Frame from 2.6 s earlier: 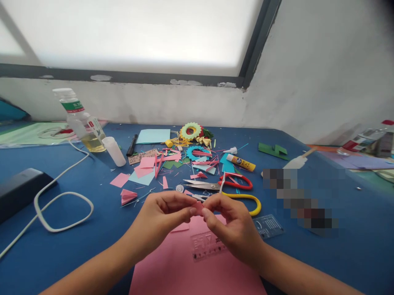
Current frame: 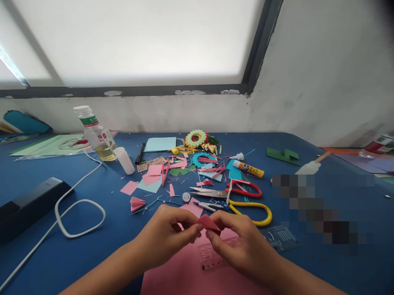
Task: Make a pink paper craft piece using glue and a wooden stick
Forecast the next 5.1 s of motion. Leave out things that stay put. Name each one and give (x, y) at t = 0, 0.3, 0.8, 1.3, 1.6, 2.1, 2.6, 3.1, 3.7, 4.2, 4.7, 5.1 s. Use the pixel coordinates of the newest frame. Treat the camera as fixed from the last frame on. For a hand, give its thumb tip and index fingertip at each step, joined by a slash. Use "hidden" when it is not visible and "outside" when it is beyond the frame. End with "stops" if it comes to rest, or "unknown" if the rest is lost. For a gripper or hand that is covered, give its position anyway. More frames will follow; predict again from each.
small folded pink paper piece: (208, 223) (206, 230) (195, 206) (204, 214) (210, 204) (200, 214) (200, 221) (199, 213) (199, 219) (190, 214) (189, 208) (190, 205)
scissors with red and yellow handles: (231, 196) (231, 196) (231, 196) (231, 196) (231, 196) (231, 196) (231, 196) (231, 196) (231, 196) (231, 196) (230, 196) (246, 165)
left hand: (203, 228)/(204, 237) (203, 236)/(199, 251) (198, 214)/(194, 228) (205, 223)/(204, 234) (195, 204)/(192, 216) (203, 216)/(199, 198) (199, 212)/(200, 215) (192, 203)/(197, 210) (200, 215)/(197, 199) (193, 202)/(190, 202) (192, 203)/(190, 192) (193, 207)/(191, 191)
right hand: (208, 231)/(207, 235) (210, 237)/(213, 250) (226, 204)/(226, 213) (211, 220)/(210, 235) (222, 212)/(214, 216) (216, 230)/(209, 227) (208, 232)/(205, 222) (217, 224)/(208, 221) (216, 243)/(206, 240) (222, 216)/(219, 218) (240, 202)/(237, 195) (252, 177)/(254, 165)

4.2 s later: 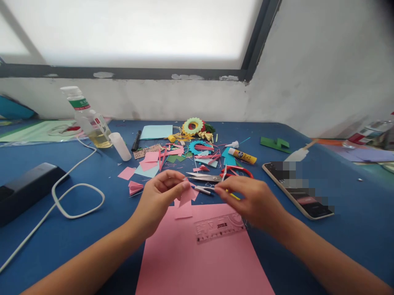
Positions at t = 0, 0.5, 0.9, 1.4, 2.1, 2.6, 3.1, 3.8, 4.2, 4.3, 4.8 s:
small folded pink paper piece: (187, 193) (189, 187) (192, 183) (191, 180) (189, 178) (190, 178) (190, 179) (190, 180) (206, 196) (205, 195) (201, 202)
scissors with red and yellow handles: (222, 178) (223, 180) (239, 151) (218, 178) (204, 202) (206, 205) (208, 205) (231, 169) stops
left hand: (189, 183)/(186, 183) (188, 183)/(187, 174) (190, 186)/(187, 172) (183, 182)/(182, 178) (177, 181)/(178, 175) (177, 183)/(177, 176) (178, 183)/(177, 178) (186, 186)/(185, 175) (199, 198)/(204, 202) (201, 201)/(205, 204) (198, 199)/(196, 195)
right hand: (216, 195)/(213, 197) (232, 185)/(230, 179) (245, 162)/(247, 151) (210, 202)/(210, 187) (195, 234)/(203, 220) (195, 224)/(204, 218) (197, 220)/(208, 222) (232, 171)/(233, 167) (195, 205)/(192, 212) (196, 202)/(197, 211) (203, 202)/(209, 215)

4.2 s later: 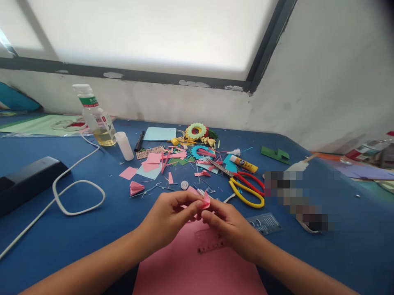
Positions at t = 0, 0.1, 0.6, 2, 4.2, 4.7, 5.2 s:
small folded pink paper piece: (206, 202) (206, 200) (203, 207) (206, 213) (196, 225) stops
small white glue bottle with a stick-like tip: (297, 168) (297, 168) (297, 168) (297, 168) (298, 167) (300, 168) (213, 180)
left hand: (203, 203)/(208, 207) (205, 206)/(208, 209) (202, 204)/(199, 200) unknown
right hand: (199, 210)/(194, 216) (200, 207)/(199, 216) (205, 207)/(211, 220) (212, 210)/(216, 216) (314, 145)/(314, 148) (306, 148)/(308, 155) (239, 157)/(233, 161)

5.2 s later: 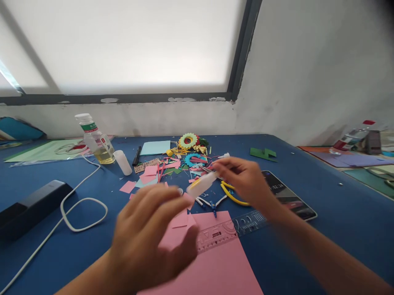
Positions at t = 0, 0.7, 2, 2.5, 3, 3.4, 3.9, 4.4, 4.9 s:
scissors with red and yellow handles: (225, 185) (225, 185) (225, 185) (225, 185) (225, 185) (225, 185) (226, 183) (221, 173) (218, 179)
small white glue bottle with a stick-like tip: (201, 184) (186, 204) (190, 205) (189, 205) (190, 202) (183, 188) (174, 188) (172, 179) (168, 176)
left hand: (196, 218)/(192, 197) (195, 215)/(196, 199) (194, 219)/(194, 198) (193, 219)/(193, 198) (190, 215)/(192, 196) (186, 196)/(185, 192) (179, 196)/(179, 191) (178, 186)/(173, 183) (167, 179)/(164, 164)
right hand: (218, 163)/(216, 166) (212, 194)/(204, 194) (220, 194)/(209, 199) (219, 196)/(210, 197) (212, 198)/(206, 198) (231, 170)/(232, 171) (226, 180)/(230, 179) (225, 175)/(224, 174) (229, 180)/(219, 177)

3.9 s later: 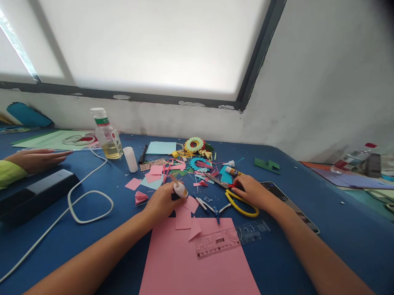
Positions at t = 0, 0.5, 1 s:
scissors with red and yellow handles: (230, 190) (227, 180) (230, 186)
small white glue bottle with a stick-like tip: (180, 189) (178, 180) (179, 176)
left hand: (184, 198)/(185, 193) (184, 187)/(178, 184) (178, 179)/(176, 164)
right hand: (230, 187)/(234, 186) (230, 182)/(229, 181) (238, 186)/(229, 183)

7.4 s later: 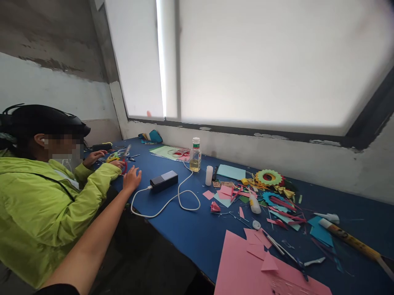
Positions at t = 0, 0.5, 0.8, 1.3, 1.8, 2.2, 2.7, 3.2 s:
scissors with red and yellow handles: (125, 167) (140, 171) stops
smartphone in a light case: hidden hidden hidden (254, 185) (260, 196) (267, 195) (261, 199) (259, 199)
left hand: (143, 173)/(139, 169) (143, 173)/(139, 168) (177, 162)/(179, 160) (251, 185)/(255, 188) unknown

